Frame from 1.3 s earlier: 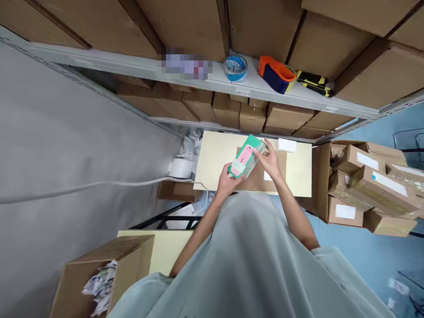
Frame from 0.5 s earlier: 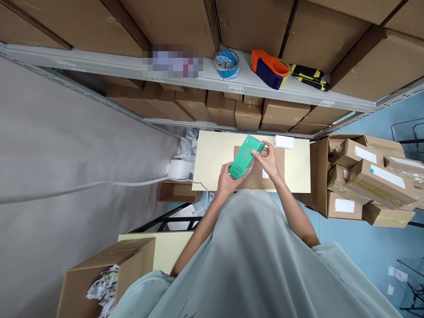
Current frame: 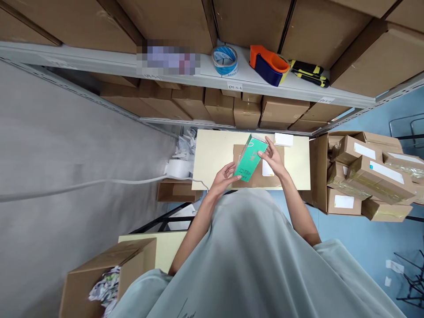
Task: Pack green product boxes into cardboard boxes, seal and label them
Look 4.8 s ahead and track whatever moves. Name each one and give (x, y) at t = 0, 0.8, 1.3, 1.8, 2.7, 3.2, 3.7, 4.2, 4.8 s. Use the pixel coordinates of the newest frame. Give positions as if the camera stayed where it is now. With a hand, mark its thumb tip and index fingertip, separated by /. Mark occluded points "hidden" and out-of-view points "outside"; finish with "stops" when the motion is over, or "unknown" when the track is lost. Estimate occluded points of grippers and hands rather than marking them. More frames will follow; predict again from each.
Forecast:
green product box with pink picture: (250, 159) (238, 172) (248, 157) (219, 154) (202, 142) stops
small brown cardboard box with white label: (259, 168) (259, 168) (259, 168) (259, 168) (259, 168) (259, 168) (257, 168) (252, 171) (250, 166)
left hand: (240, 177)/(235, 163) (232, 158)/(232, 152) (224, 166)/(226, 159) (214, 174)/(205, 167) (202, 155)/(193, 150) (228, 171)/(228, 163) (236, 172)/(234, 171) (217, 159)/(224, 167) (230, 161)/(228, 164)
right hand: (259, 152)/(263, 136) (246, 191)/(241, 189) (258, 161)/(258, 150) (218, 148)/(219, 147) (247, 162)/(248, 163) (282, 167)/(282, 169) (283, 170)/(284, 172) (290, 168)/(287, 178) (281, 167)/(276, 173)

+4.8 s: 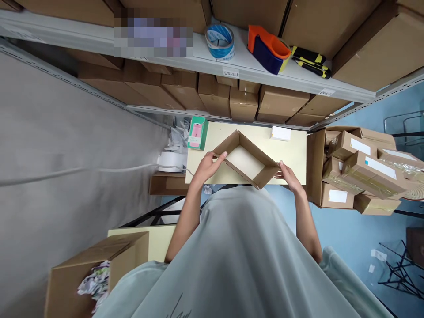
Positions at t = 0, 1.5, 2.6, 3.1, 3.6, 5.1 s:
small brown cardboard box with white label: (246, 160) (250, 155) (251, 148) (248, 154) (248, 152) (243, 154)
orange and blue tape dispenser: (268, 49) (268, 49) (268, 49) (268, 49) (268, 49) (262, 43)
left hand: (225, 154)/(223, 156) (232, 158)/(226, 136) (233, 144)/(232, 141) (232, 149)/(229, 148) (231, 147)/(229, 146) (264, 60)/(263, 55)
right hand: (279, 161)/(272, 167) (265, 164)/(276, 149) (268, 149)/(270, 147) (267, 156)/(268, 150) (267, 153)/(267, 146) (257, 56)/(262, 51)

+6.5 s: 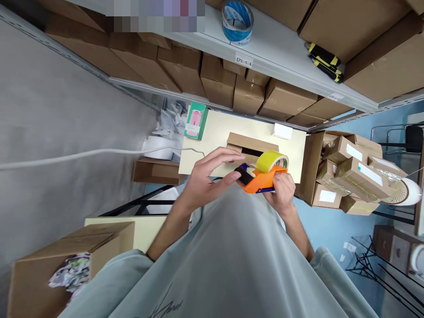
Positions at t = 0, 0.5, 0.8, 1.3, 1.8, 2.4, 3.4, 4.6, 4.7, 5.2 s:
orange and blue tape dispenser: (262, 174) (261, 178) (262, 179) (261, 181) (259, 185) (261, 191) (260, 153) (252, 151) stops
left hand: (241, 175)/(245, 161) (237, 184)/(242, 178) (238, 183)/(241, 183) (244, 188)/(240, 183) (241, 188)/(240, 190) (236, 200)/(238, 200) (226, 145)/(223, 150) (218, 146)/(218, 147) (218, 146)/(217, 148) (221, 148)/(221, 150)
right hand: (263, 182)/(263, 180) (261, 183)/(261, 183) (262, 185)/(262, 184) (261, 189)/(261, 187) (263, 195)/(261, 191) (265, 199)/(263, 198) (256, 162)/(268, 160) (247, 159)/(262, 157) (245, 158)/(259, 157) (242, 159)/(257, 157)

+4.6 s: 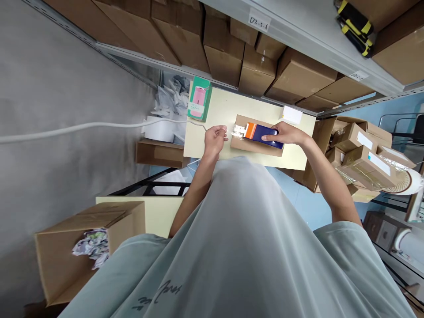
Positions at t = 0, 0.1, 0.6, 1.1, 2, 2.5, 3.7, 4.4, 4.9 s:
small brown cardboard box with white label: (257, 136) (257, 136) (257, 136) (257, 139) (260, 141) (260, 138) (260, 137) (271, 133) (271, 133)
orange and blue tape dispenser: (263, 134) (262, 134) (261, 135) (261, 137) (261, 138) (309, 146) (282, 146) (306, 65) (297, 19)
left hand: (226, 128)/(226, 129) (226, 128)/(225, 130) (229, 130)/(229, 132) (238, 144)/(235, 129) (250, 156)/(248, 118) (250, 155)/(246, 118) (250, 154)/(245, 119) (308, 100)/(313, 40) (268, 74)/(269, 77)
right hand: (260, 142)/(274, 141) (258, 142)/(271, 141) (253, 142)/(269, 141) (252, 144)/(268, 142) (255, 147)/(264, 144) (318, 151)/(321, 152) (286, 149)/(288, 150) (314, 69)/(319, 70) (315, 28)/(322, 18)

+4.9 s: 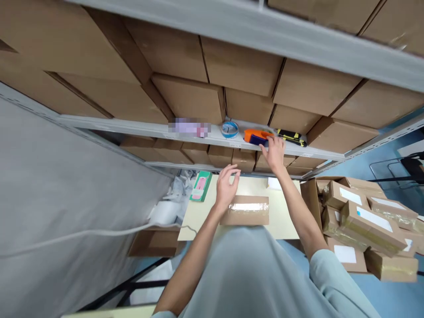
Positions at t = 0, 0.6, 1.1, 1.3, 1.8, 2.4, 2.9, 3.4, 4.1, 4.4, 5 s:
small brown cardboard box with white label: (245, 210) (249, 206) (249, 209) (249, 209) (248, 196) (247, 217) (248, 216) (208, 267) outside outside outside
left hand: (238, 173)/(240, 173) (244, 209)/(227, 196) (235, 200)/(235, 197) (220, 202)/(224, 196) (224, 211)/(223, 204) (228, 211)/(223, 206) (220, 218)/(219, 219) (165, 304)/(169, 303) outside outside outside
right hand: (262, 145)/(266, 139) (256, 205)/(271, 196) (266, 201)/(262, 201) (279, 202)/(265, 199) (272, 212)/(272, 203) (266, 210)/(268, 208) (271, 209)/(278, 220) (233, 233)/(238, 239) outside outside outside

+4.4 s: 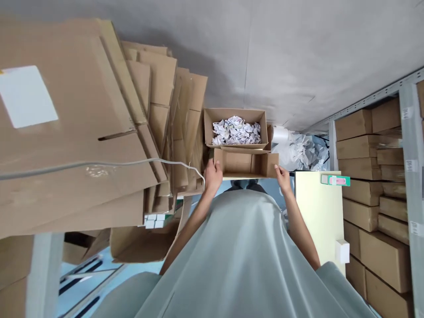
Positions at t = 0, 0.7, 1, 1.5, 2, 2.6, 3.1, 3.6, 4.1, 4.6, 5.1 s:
small brown cardboard box with white label: (246, 164) (247, 158) (244, 159) (244, 160) (243, 160) (240, 159) stops
crumpled white paper wad: hidden hidden hidden hidden (255, 149) (248, 159) stops
crumpled white paper wad: hidden hidden hidden hidden hidden hidden hidden (250, 154) (232, 156) stops
left hand: (217, 162)/(217, 159) (230, 150)/(230, 145) (227, 149)/(230, 145) (226, 149)/(230, 145) stops
right hand: (276, 165)/(278, 174) (269, 143)/(268, 140) (238, 122)/(238, 117) (241, 122)/(239, 121) (259, 153)/(260, 151) (245, 137)/(245, 132) (238, 127)/(237, 124) (247, 156)/(247, 145) (240, 147)/(238, 138) (229, 135)/(228, 125) (241, 136)/(244, 118)

